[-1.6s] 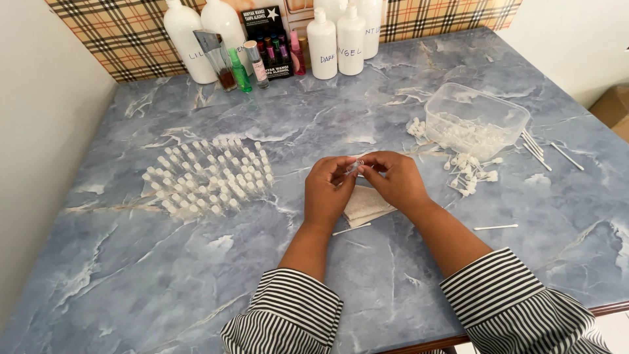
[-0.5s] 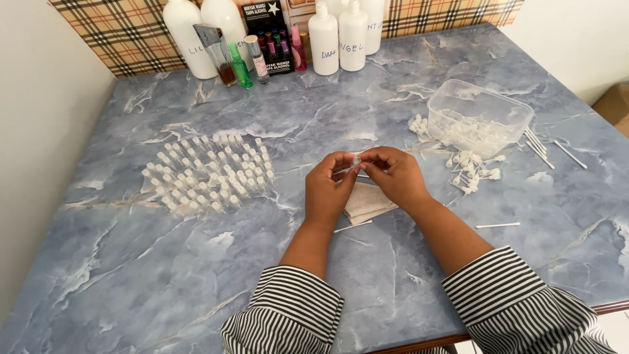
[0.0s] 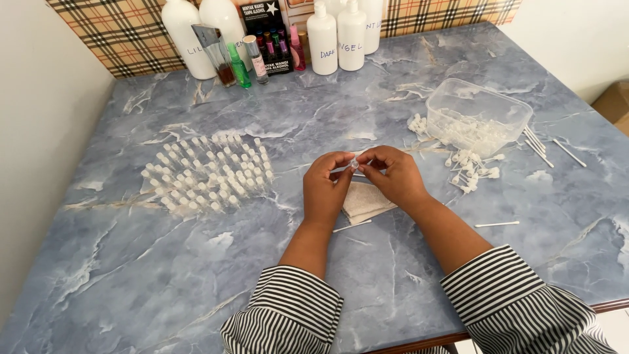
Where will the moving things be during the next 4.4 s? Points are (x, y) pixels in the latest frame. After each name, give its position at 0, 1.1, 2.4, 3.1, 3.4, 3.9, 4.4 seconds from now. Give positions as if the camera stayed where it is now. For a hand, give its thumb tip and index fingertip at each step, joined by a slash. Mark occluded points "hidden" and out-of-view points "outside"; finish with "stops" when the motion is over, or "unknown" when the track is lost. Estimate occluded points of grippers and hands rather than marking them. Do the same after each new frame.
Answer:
white spray pump cap: hidden hidden hidden (440, 141) (402, 141) (366, 163) (367, 158)
left hand: (353, 168)/(352, 157) (354, 168)/(357, 156) (453, 170)/(445, 149) (438, 147)/(439, 137) (403, 151)/(401, 134) (363, 171)/(357, 151) (364, 168)/(358, 154)
right hand: (361, 167)/(360, 159) (366, 174)/(363, 162) (455, 161)/(448, 158) (448, 146)/(444, 139) (410, 145)/(408, 132) (381, 163)/(375, 158) (380, 159)/(377, 157)

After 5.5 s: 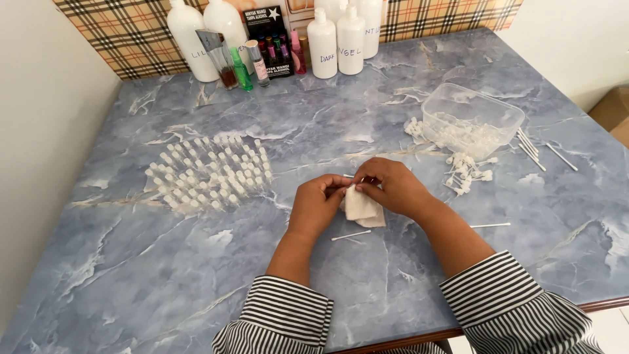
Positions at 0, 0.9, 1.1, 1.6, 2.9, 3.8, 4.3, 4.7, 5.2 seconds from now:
white spray pump cap: (351, 186) (352, 181) (353, 182) (334, 174) (336, 177) stops
white cotton swab: (358, 177) (358, 177) (358, 177) (358, 177) (352, 185) (366, 163) (354, 173) (356, 176) (358, 176)
left hand: (346, 191)/(351, 183) (347, 184)/(351, 175) (351, 185)/(355, 176) (331, 176)/(335, 162) (338, 180)/(335, 164) (339, 181)/(338, 166) (341, 181)/(340, 165) stops
right hand: (357, 186)/(355, 182) (361, 189)/(361, 183) (360, 191)/(359, 186) (371, 190)/(370, 190) (355, 174)/(355, 173) (362, 162)/(359, 163) (358, 169)/(351, 169) (356, 174)/(348, 163) (354, 176)/(349, 161)

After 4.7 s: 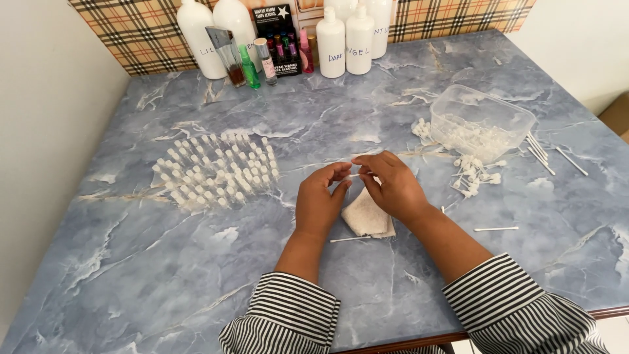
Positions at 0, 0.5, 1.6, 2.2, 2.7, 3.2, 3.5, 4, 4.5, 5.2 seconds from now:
white spray pump cap: (347, 177) (348, 177) (348, 177) (346, 174) (346, 173) (361, 161) (369, 156) (365, 157) (361, 164) (363, 167)
white cotton swab: (364, 175) (366, 176) (366, 175) (373, 169) (365, 189) stops
left hand: (350, 182)/(349, 165) (351, 182)/(351, 166) (351, 181)/(351, 166) (348, 181)/(348, 166) (348, 178)/(343, 160) (364, 169)/(363, 151) (360, 180)/(355, 156) (360, 176)/(361, 164) stops
right hand: (363, 174)/(356, 162) (362, 175)/(356, 160) (361, 175)/(358, 159) (369, 171)/(369, 148) (363, 181)/(361, 166) (361, 165)/(362, 158) (372, 155)/(371, 151) (369, 157)/(368, 154) (365, 165)/(363, 161) (364, 166)/(362, 163)

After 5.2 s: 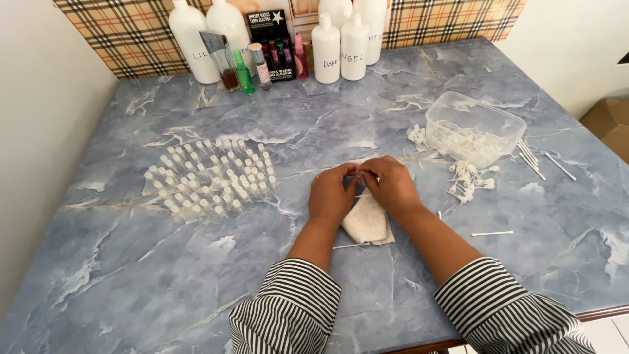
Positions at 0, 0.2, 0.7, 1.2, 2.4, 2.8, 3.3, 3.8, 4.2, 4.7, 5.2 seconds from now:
small clear glass vial: (356, 174) (355, 168) (351, 162) (358, 164) (363, 162) (359, 162) (359, 164) (361, 161) (359, 169) (357, 167) (293, 182)
white spray pump cap: (361, 172) (360, 165) (364, 161) (366, 159) (366, 150) (371, 162) (359, 156) (363, 151) (360, 166) (360, 160) (295, 173)
left hand: (359, 181)/(358, 168) (358, 178)/(356, 163) (351, 166)/(350, 148) (361, 170)/(353, 151) (361, 169)/(356, 158) (361, 168)/(351, 157) (361, 170)/(357, 158) (361, 171)/(356, 157) (358, 169)/(355, 159) (358, 173)/(353, 160) (293, 191)/(287, 172)
right hand: (362, 172)/(360, 169) (366, 169)/(365, 164) (367, 166)/(370, 163) (370, 162)/(373, 155) (361, 175)/(367, 143) (361, 171)/(361, 153) (362, 165)/(359, 157) (366, 165)/(366, 156) (363, 169)/(362, 159) (362, 169)/(362, 162) (299, 184)/(300, 174)

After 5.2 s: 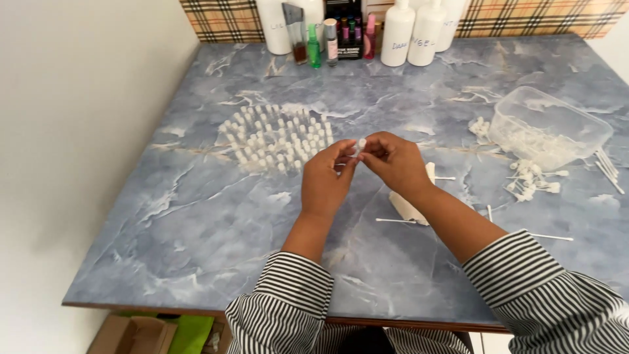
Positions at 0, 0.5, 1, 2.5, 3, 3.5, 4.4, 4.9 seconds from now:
small clear glass vial: (357, 152) (320, 173) (315, 174) hidden hidden hidden hidden hidden
white spray pump cap: (361, 144) (322, 166) (316, 166) hidden hidden hidden hidden hidden
left hand: (357, 160)/(355, 141) (318, 189)/(315, 169) (319, 191)/(311, 172) (413, 164)/(413, 159) (413, 164)/(414, 159) (413, 164)/(414, 159) (551, 115)/(553, 116) (542, 130)/(538, 130)
right hand: (361, 156)/(364, 146) (326, 176)/(324, 171) (321, 176)/(320, 167) (417, 165)/(411, 162) (417, 165)/(413, 161) (417, 165)/(414, 161) (569, 128)/(566, 123) (556, 138)/(556, 141)

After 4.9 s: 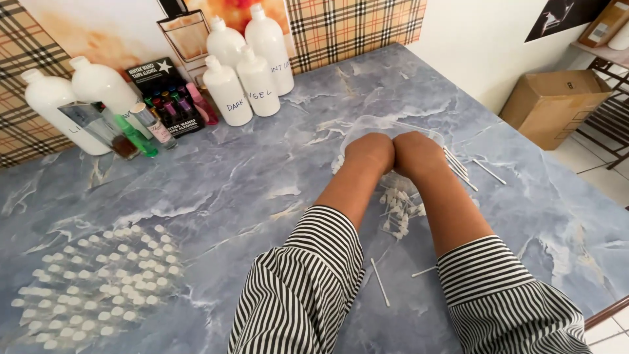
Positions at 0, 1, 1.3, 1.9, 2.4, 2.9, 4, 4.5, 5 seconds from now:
small clear glass vial: hidden (378, 137) (341, 159) (272, 247) (269, 255) (270, 251) (264, 245) stops
left hand: (383, 160)/(383, 157) (381, 148)/(385, 126) (341, 179)/(336, 149) (270, 268)/(267, 243) (269, 269)/(262, 242) (265, 266)/(252, 241) (266, 261)/(257, 241) (265, 261)/(255, 241) (260, 260)/(249, 243)
right hand: (399, 161)/(402, 161) (385, 142)/(381, 122) (347, 166)/(343, 143) (282, 250)/(276, 240) (277, 256)/(274, 248) (286, 250)/(281, 238) (275, 247)/(270, 229) stops

